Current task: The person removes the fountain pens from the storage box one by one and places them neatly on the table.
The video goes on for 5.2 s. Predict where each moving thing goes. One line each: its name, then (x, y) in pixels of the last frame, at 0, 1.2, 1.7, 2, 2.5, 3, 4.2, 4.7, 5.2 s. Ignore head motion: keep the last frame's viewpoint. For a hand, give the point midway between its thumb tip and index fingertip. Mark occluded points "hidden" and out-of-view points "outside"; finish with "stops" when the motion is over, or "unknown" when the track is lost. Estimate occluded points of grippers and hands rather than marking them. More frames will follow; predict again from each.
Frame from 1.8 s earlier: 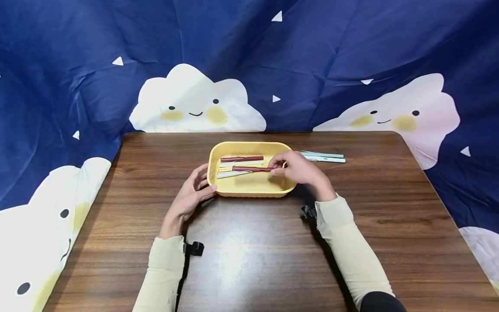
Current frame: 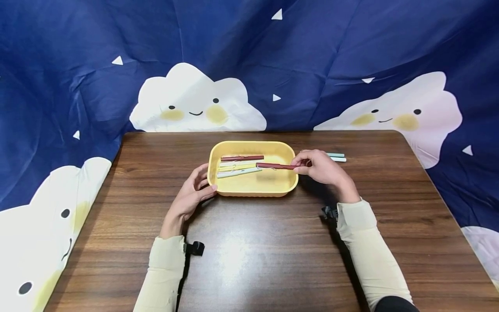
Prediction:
dark red fountain pen: (279, 166) (298, 165) (307, 165) (314, 164) (321, 163) stops
right hand: (299, 169) (316, 170) (324, 170) (330, 169) (338, 167) (341, 166) stops

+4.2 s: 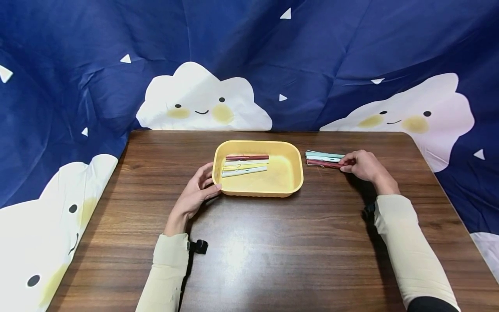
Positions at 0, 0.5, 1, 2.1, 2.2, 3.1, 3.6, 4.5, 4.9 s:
right hand: (346, 166) (345, 165) (347, 164) (338, 159) (335, 159) (309, 155) (295, 156) (278, 161) (270, 165)

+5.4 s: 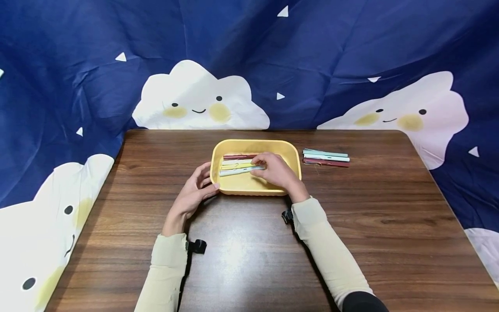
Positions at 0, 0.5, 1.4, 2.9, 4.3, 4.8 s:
pale blue-white fountain pen: (242, 171) (242, 171) (242, 176) (251, 167) (285, 159) (291, 159)
right hand: (257, 168) (256, 173) (258, 178) (271, 168) (303, 162) (308, 162)

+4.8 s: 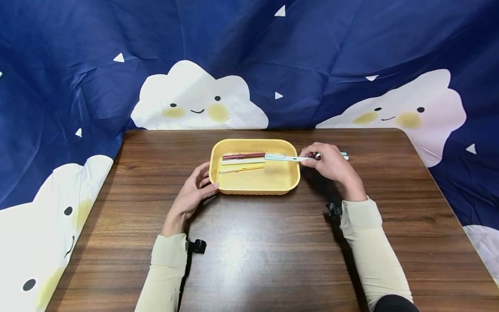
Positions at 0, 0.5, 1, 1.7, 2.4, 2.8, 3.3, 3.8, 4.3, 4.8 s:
pale blue-white fountain pen: (289, 158) (293, 159) (298, 160) (307, 160) (322, 162) (323, 164) stops
right hand: (307, 161) (312, 161) (318, 162) (326, 162) (340, 165) stops

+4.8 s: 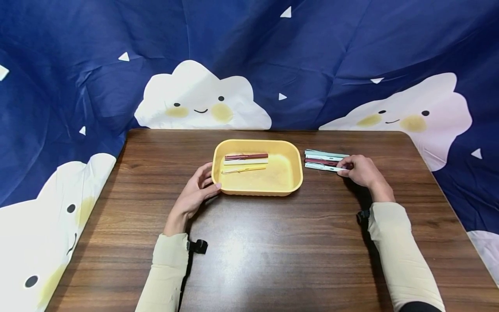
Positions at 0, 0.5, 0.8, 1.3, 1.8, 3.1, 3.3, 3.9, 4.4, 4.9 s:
right hand: (343, 171) (344, 170) (345, 169) (345, 167) (345, 165) (322, 155) (315, 155) (294, 159) (281, 161) (272, 163)

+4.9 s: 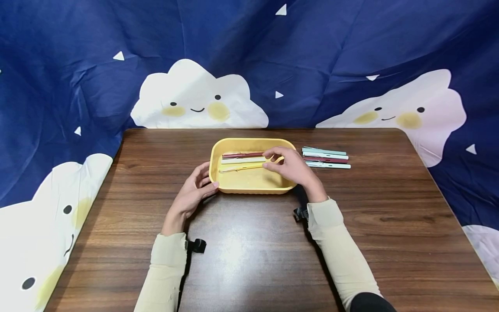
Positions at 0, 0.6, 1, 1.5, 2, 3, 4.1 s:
yellow fountain pen: (241, 167) (241, 167) (241, 167) (241, 168) (241, 170) (241, 172) (256, 162)
right hand: (269, 161) (259, 164) (254, 165) (253, 169) (257, 173) (257, 169) (275, 161)

